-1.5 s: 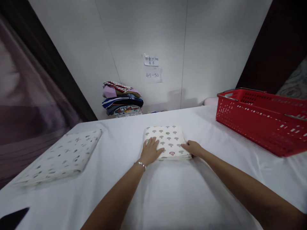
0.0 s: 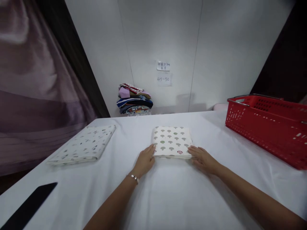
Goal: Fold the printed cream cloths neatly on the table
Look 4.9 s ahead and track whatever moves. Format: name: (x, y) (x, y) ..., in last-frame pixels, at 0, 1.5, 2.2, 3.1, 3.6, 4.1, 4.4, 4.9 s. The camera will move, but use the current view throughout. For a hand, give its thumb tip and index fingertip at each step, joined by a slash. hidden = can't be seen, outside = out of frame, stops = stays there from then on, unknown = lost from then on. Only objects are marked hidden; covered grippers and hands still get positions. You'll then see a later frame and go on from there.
right hand: (193, 160)/(187, 150) (176, 131)/(180, 127) (192, 141)/(188, 138) (190, 157)/(186, 151) (183, 159)/(176, 154) (161, 153)/(159, 153) (158, 164)/(156, 160) (153, 163)/(154, 157)

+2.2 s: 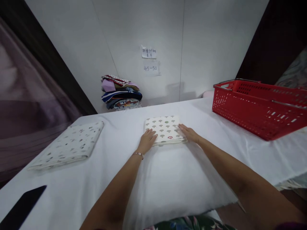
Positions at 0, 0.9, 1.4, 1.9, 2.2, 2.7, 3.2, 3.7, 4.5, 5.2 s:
left hand: (156, 136)/(156, 133) (145, 146)/(148, 142) (145, 146)/(148, 143) (145, 145)/(148, 145) (145, 145)/(148, 144) (144, 146)/(148, 143) (145, 146)/(147, 143) (143, 146)/(146, 143) (147, 125)/(146, 122) (148, 119)/(150, 121)
right hand: (181, 129)/(178, 127) (180, 143)/(176, 138) (173, 146)/(167, 142) (152, 143)/(150, 143) (150, 154)/(148, 150) (145, 154)/(146, 147) (144, 152)/(145, 147) (141, 147)/(144, 146) (143, 144)/(145, 146) (143, 144)/(144, 148)

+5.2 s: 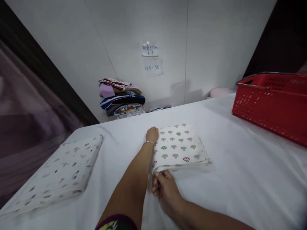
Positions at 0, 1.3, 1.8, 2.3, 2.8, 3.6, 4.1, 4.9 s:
left hand: (156, 128)/(158, 130) (169, 163)/(170, 155) (172, 168)/(172, 158) (172, 168)/(172, 159) (171, 167)/(172, 159) (173, 170)/(173, 160) (184, 166)/(184, 159) (168, 170)/(170, 159)
right hand: (155, 171)/(157, 175) (215, 163)/(208, 159) (211, 157)/(205, 158) (210, 158)/(204, 158) (213, 161)/(208, 163) (212, 159)/(210, 162) (202, 161)/(198, 158) (199, 166)/(192, 159)

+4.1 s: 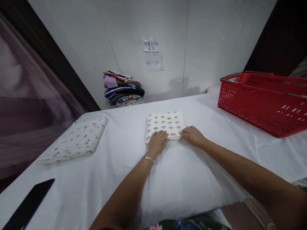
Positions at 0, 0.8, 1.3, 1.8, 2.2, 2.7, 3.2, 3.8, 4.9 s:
cream mushroom-print cloth: (166, 127) (166, 127) (166, 127) (166, 127) (166, 126) (166, 127) (166, 127) (166, 126) (159, 132)
left hand: (169, 140)/(169, 135) (157, 142)/(159, 135) (153, 142)/(155, 137) (153, 139)/(154, 137) (153, 142)/(157, 140) (154, 141)/(157, 142) (153, 142)/(156, 143) (154, 143)/(157, 142) (137, 127)/(137, 121)
right hand: (182, 136)/(180, 135) (180, 140)/(175, 135) (177, 138)/(173, 137) (165, 137)/(163, 138) (167, 137)/(164, 138) (167, 138)/(164, 139) (166, 141)/(162, 140) (166, 137)/(163, 136) (181, 134)/(182, 124)

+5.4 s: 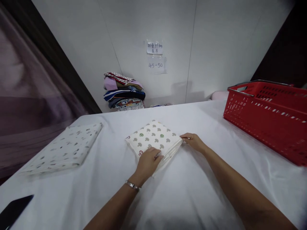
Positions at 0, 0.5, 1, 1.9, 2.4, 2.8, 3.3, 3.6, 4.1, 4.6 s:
left hand: (162, 156)/(163, 155) (164, 155)/(164, 157) (174, 150)/(171, 146) (180, 141)/(181, 141) (180, 142)/(181, 141) (180, 143)/(181, 143) (179, 144)/(180, 143) (177, 147)/(178, 146) (167, 155)/(168, 156) (165, 160)/(164, 159)
right hand: (182, 139)/(179, 139) (184, 138)/(181, 139) (185, 140)/(182, 141) (184, 143)/(183, 143) (185, 142)/(183, 143) (185, 142)/(181, 142) (186, 144)/(179, 141) (185, 143)/(180, 142) (186, 143)/(180, 142) (184, 145)/(180, 142)

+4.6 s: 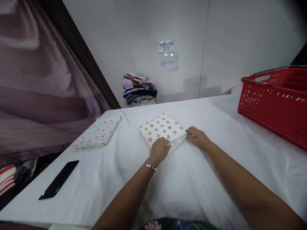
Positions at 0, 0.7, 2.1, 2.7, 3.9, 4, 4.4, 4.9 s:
left hand: (170, 146)/(169, 145) (168, 144)/(169, 146) (167, 150)/(171, 146) (158, 158)/(160, 156) (168, 150)/(168, 140) (168, 150)/(168, 140) (162, 145)/(162, 136) unknown
right hand: (189, 135)/(185, 133) (189, 134)/(183, 131) (182, 141)/(176, 139) (184, 140)/(177, 140) (163, 127)/(163, 120) (164, 127)/(164, 120) (167, 126)/(167, 120) (176, 129)/(179, 122)

